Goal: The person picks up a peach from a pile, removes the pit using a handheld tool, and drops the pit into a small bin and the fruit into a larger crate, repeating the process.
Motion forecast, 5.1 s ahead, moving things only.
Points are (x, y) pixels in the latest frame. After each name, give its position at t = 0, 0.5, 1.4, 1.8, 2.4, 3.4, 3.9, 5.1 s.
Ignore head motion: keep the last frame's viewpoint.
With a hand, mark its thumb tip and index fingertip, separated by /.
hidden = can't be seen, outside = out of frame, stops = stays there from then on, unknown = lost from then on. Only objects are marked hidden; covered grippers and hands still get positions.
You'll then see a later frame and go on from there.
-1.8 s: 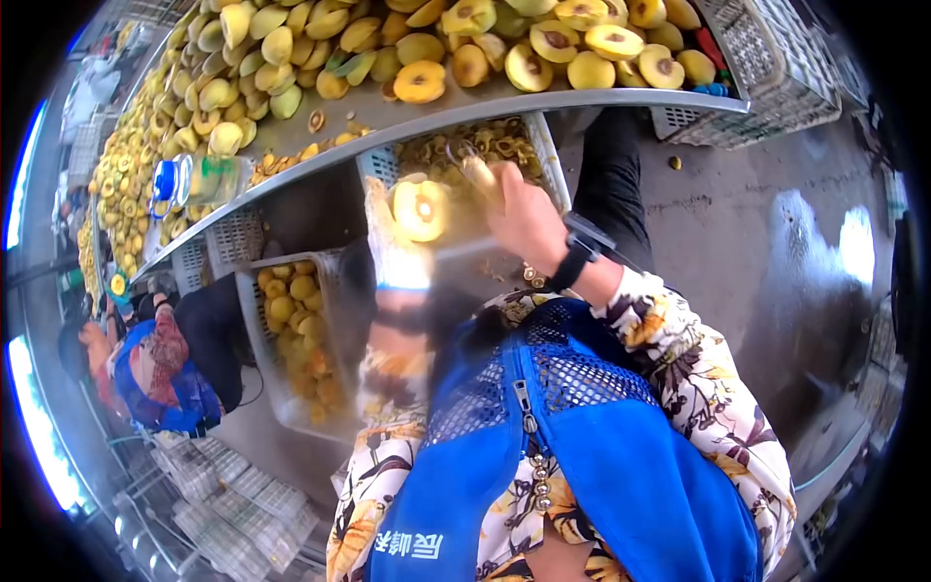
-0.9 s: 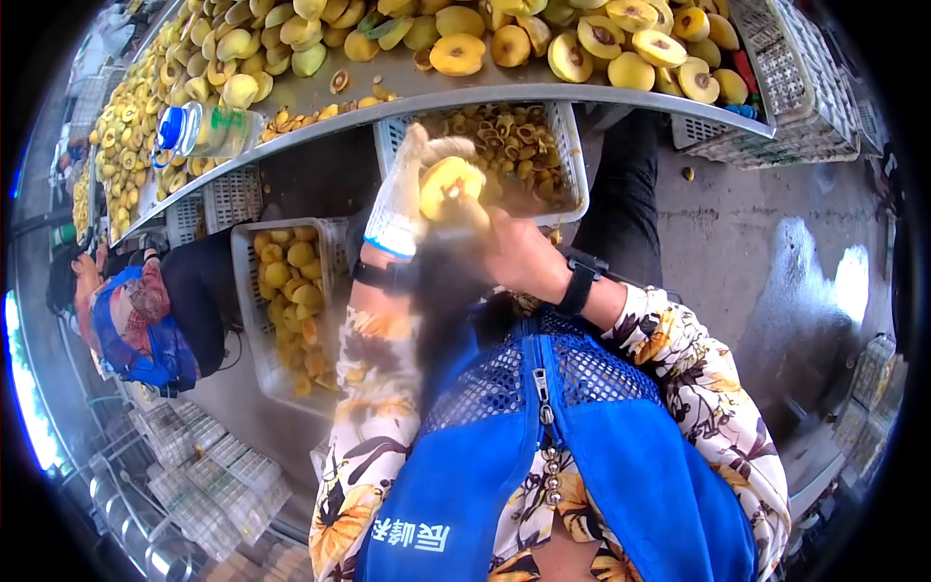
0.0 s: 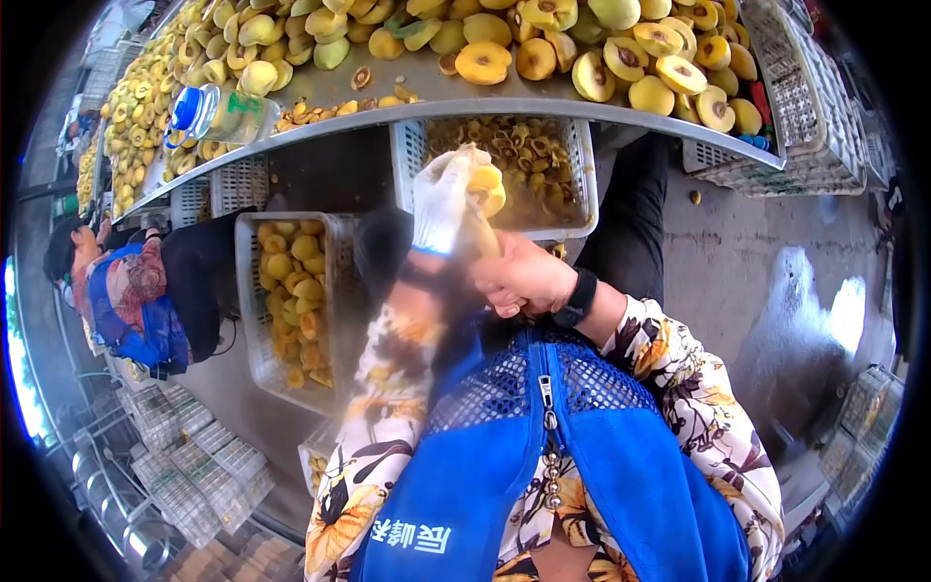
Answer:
wooden-handled pitting tool: (482, 230) (501, 215) (490, 168) (495, 177) (485, 213) (487, 216) (472, 222) (462, 231)
yellow peach half: (483, 63) (483, 63) (471, 172) (454, 192) (470, 184) (474, 193) (464, 185) (459, 195)
left hand: (461, 149)/(478, 161) (273, 231)/(253, 236) (460, 164)/(462, 145) (399, 165)/(453, 162) (433, 173)/(451, 160) (441, 166)/(462, 161) (457, 171)/(462, 162) (433, 149)/(461, 165)
right hand: (474, 274)/(470, 266) (497, 238)/(501, 228) (474, 208)/(491, 143) (494, 206)/(506, 185) (492, 254)/(507, 231) (502, 249)/(506, 229) (475, 259)/(473, 251) (464, 265)/(458, 257)

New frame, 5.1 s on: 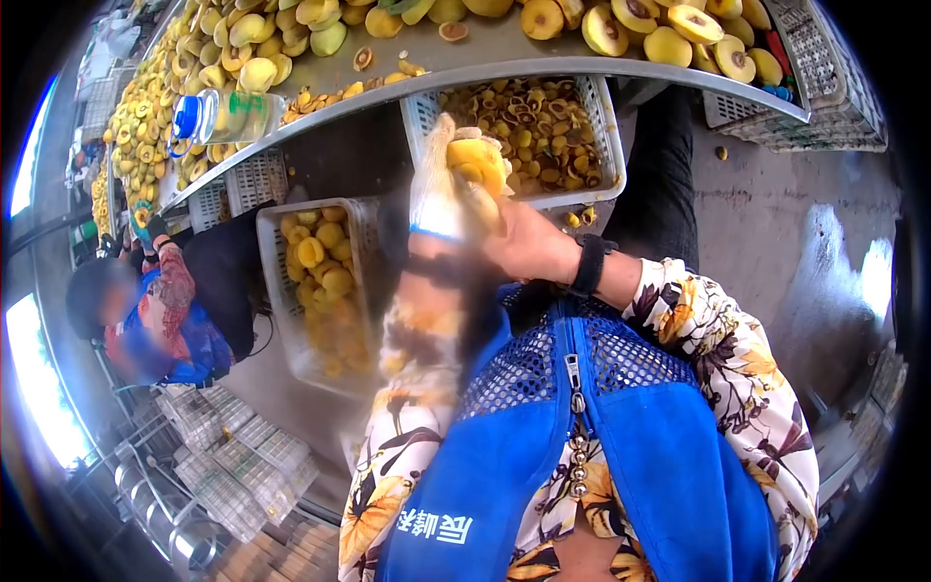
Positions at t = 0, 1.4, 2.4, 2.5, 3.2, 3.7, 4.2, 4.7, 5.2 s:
wooden-handled pitting tool: (483, 204) (567, 185) (519, 127) (521, 131) (525, 140) (517, 149) (516, 152) (531, 127) (518, 145)
yellow peach half: (489, 4) outside (482, 115) (488, 117) (500, 115) (491, 125) (494, 128) (482, 124) (491, 125)
left hand: (442, 122)/(475, 135) outside (427, 91)/(470, 80) (433, 93)/(477, 81) (442, 108)/(483, 83) (448, 88)/(492, 92) (464, 98)/(494, 99) (443, 95)/(476, 86) (435, 107)/(482, 94)
right hand: (488, 239)/(481, 232) (562, 212)/(571, 204) (542, 166)/(546, 145) (542, 172)/(549, 150) (543, 193)/(551, 163) (535, 193)/(543, 174) (535, 189)/(542, 176) (541, 170)/(557, 155) (536, 188)/(544, 174)

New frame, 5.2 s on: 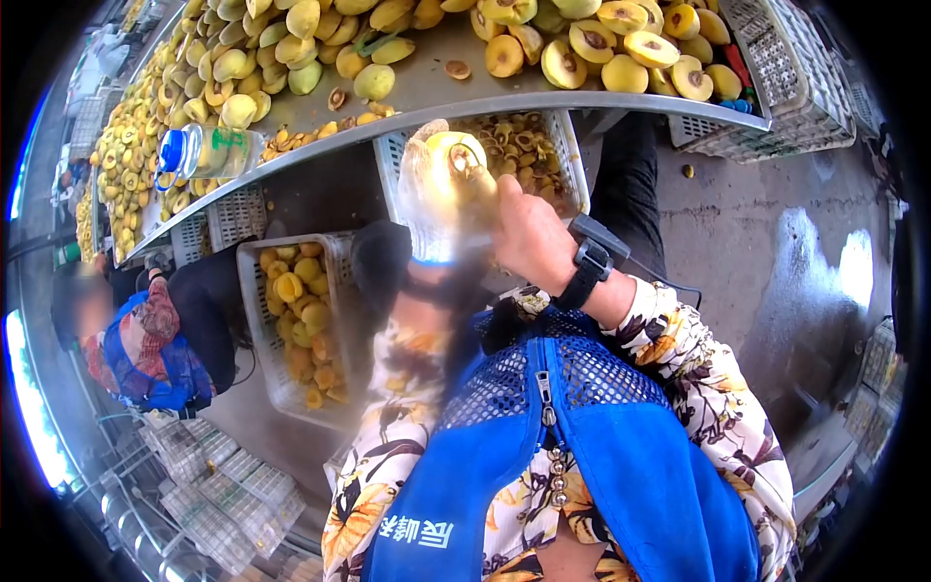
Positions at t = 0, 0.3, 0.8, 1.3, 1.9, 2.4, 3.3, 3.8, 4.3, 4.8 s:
wooden-handled pitting tool: (480, 180) (482, 196) (467, 209) (467, 218) (481, 218) (501, 186) (460, 169) (455, 188) (450, 207) (474, 201)
greenish peach half: (374, 80) (374, 80) (374, 80) (374, 80) (374, 80) (349, 72) (432, 141) (437, 147) (446, 170) hidden
left hand: (403, 149)/(446, 133) (437, 131)/(473, 137) (419, 145)/(454, 152) (437, 144)/(462, 159) (276, 225)/(255, 224) (363, 75)/(353, 66) (371, 134)/(420, 117) (400, 127)/(417, 122) (416, 132)/(449, 142) (264, 219)/(251, 218)
right hand: (498, 220)/(506, 206) (495, 225)/(500, 214) (469, 245)/(472, 235) (466, 265)/(459, 254) (474, 240)/(489, 222) (498, 208)/(501, 164) (482, 210)/(490, 193) (458, 220)/(460, 205) (456, 251)/(447, 245) (479, 220)/(485, 203)

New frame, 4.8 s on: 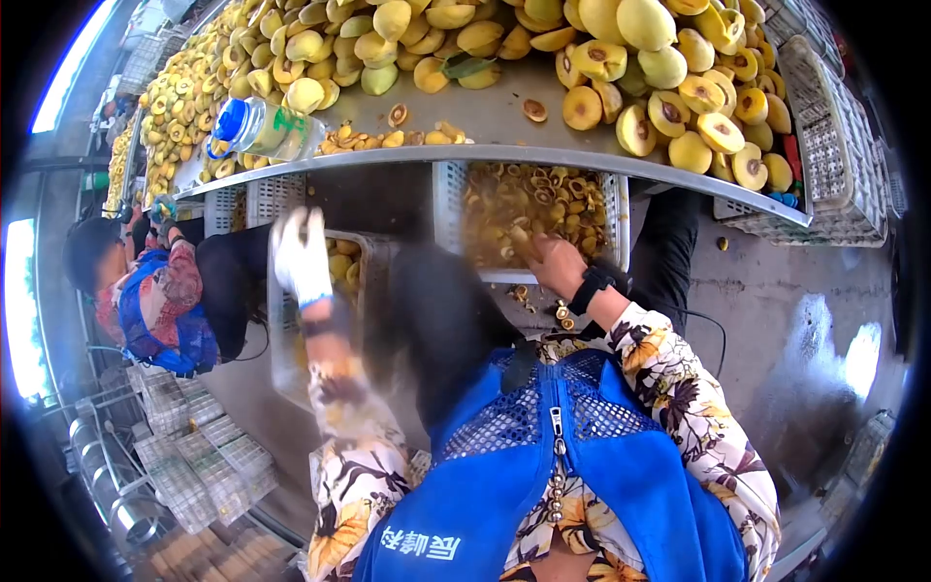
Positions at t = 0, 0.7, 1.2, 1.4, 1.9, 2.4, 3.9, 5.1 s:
wooden-handled pitting tool: (524, 242) (556, 234) (531, 200) (539, 208) (535, 231) (521, 242) (570, 228) (586, 224)
yellow peach half: (431, 74) (418, 106) (502, 174) (523, 180) (529, 198) (527, 201) hidden hidden
yellow peach half: (479, 74) (479, 74) (479, 74) (479, 74) (479, 74) (479, 74) (452, 94) (488, 208)
left hand: (316, 215)/(303, 209) (431, 114)/(409, 92) (444, 147)/(491, 140) (473, 162)/(504, 148) (521, 165)/(530, 171) (498, 162)/(516, 168) (441, 63)/(457, 82) (446, 181)/(494, 190)
right hand: (525, 261)/(534, 246) (545, 259)/(558, 232) (543, 239)/(551, 213) (550, 254)/(560, 234) (547, 267)/(553, 250) (512, 280)/(506, 269) (564, 253)/(577, 244) (591, 251)/(564, 257)

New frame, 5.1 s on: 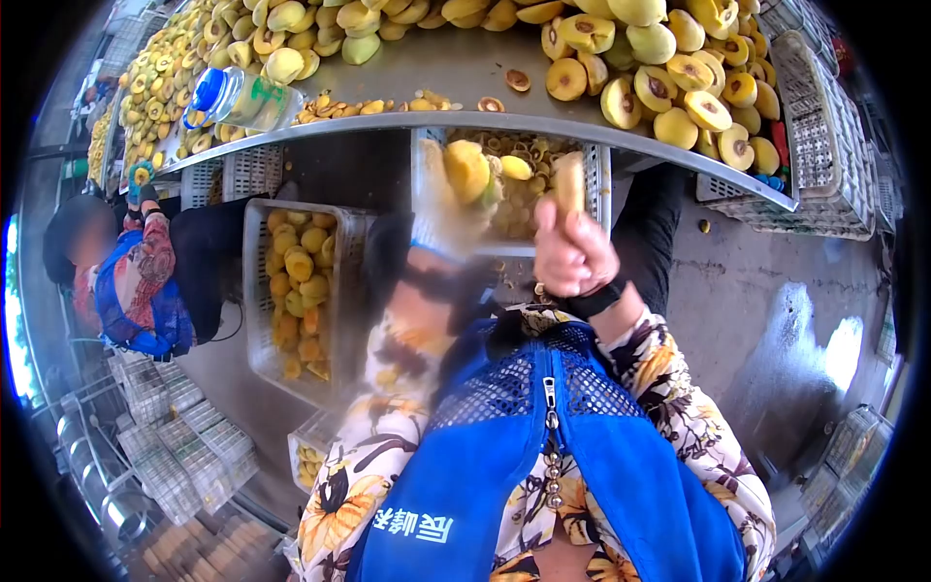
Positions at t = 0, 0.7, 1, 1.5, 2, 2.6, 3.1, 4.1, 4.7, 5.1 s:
wooden-handled pitting tool: (569, 186) (521, 206) (541, 208) (612, 205) (562, 162) (511, 206) (513, 228) (569, 267) (595, 282) (642, 284)
yellow peach half: (467, 170) (287, 283) hidden hidden hidden hidden hidden hidden hidden hidden
yellow peach half: (566, 79) (566, 79) (566, 79) (566, 65) (517, 177) (494, 172) (513, 190) hidden hidden hidden
left hand: (424, 145)/(473, 154) (251, 278)/(283, 248) (302, 190)/(290, 180) (569, 81)/(570, 64) (493, 155)/(512, 144) (462, 152)/(488, 148) (486, 154)/(515, 164) (348, 196)/(333, 184) (504, 149)/(484, 124) (618, 53)/(591, 19)
right hand: (574, 215)/(545, 220) (519, 223)/(536, 198) (530, 226)/(552, 220) (593, 219)/(602, 213) (527, 186)/(515, 180) (515, 237)/(536, 233) (504, 262)/(505, 268) (556, 294)/(562, 293) (577, 308)/(582, 302) (620, 299)/(624, 296)

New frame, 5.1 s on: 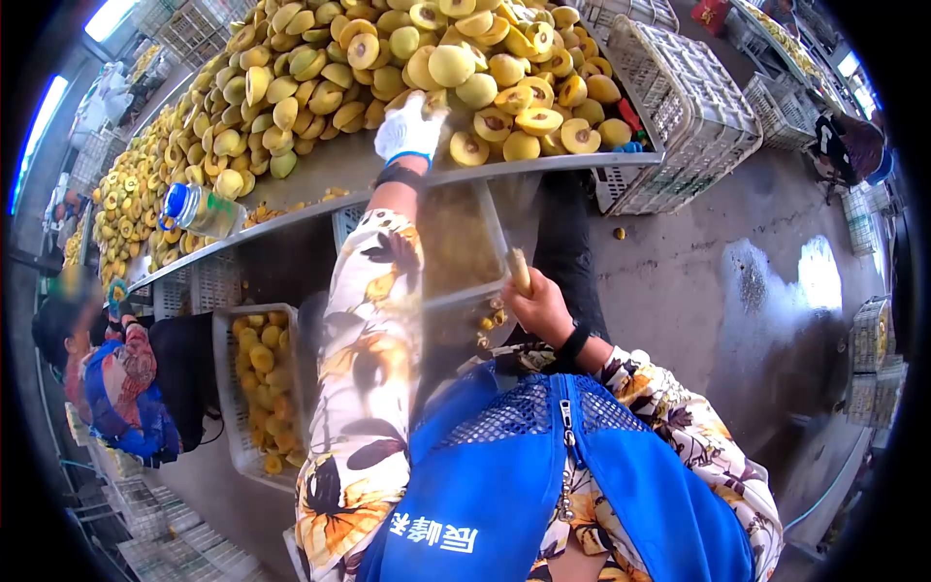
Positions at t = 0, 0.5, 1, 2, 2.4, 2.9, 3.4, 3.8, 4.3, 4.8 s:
wooden-handled pitting tool: (519, 271) (540, 204) (504, 170) (451, 244) (448, 244) (446, 254) (429, 260) (456, 257) (488, 168) (467, 201)
yellow peach half: (432, 103) (442, 116) (459, 185) (434, 227) (443, 215) (449, 228) (269, 302) hidden hidden hidden
yellow peach half: (441, 135) (441, 135) (441, 135) (441, 135) (441, 135) (441, 135) (441, 135) (441, 135) (457, 157) (437, 214)
left hand: (445, 109)/(422, 93) (460, 130)/(431, 102) (452, 200)/(432, 165) (422, 206)/(429, 202) (422, 198)/(427, 193) (431, 197)/(438, 199) (241, 287)/(261, 284) (410, 146)/(383, 134) (444, 183)/(455, 159) (409, 201)/(427, 196)
right hand: (504, 289)/(510, 288) (524, 220)/(526, 212) (476, 186)/(468, 187) (467, 267)/(473, 263) (449, 270)/(452, 254) (441, 285)/(438, 279) (437, 285)/(430, 282) (462, 274)/(465, 266) (480, 185)/(470, 185) (463, 224)/(476, 211)

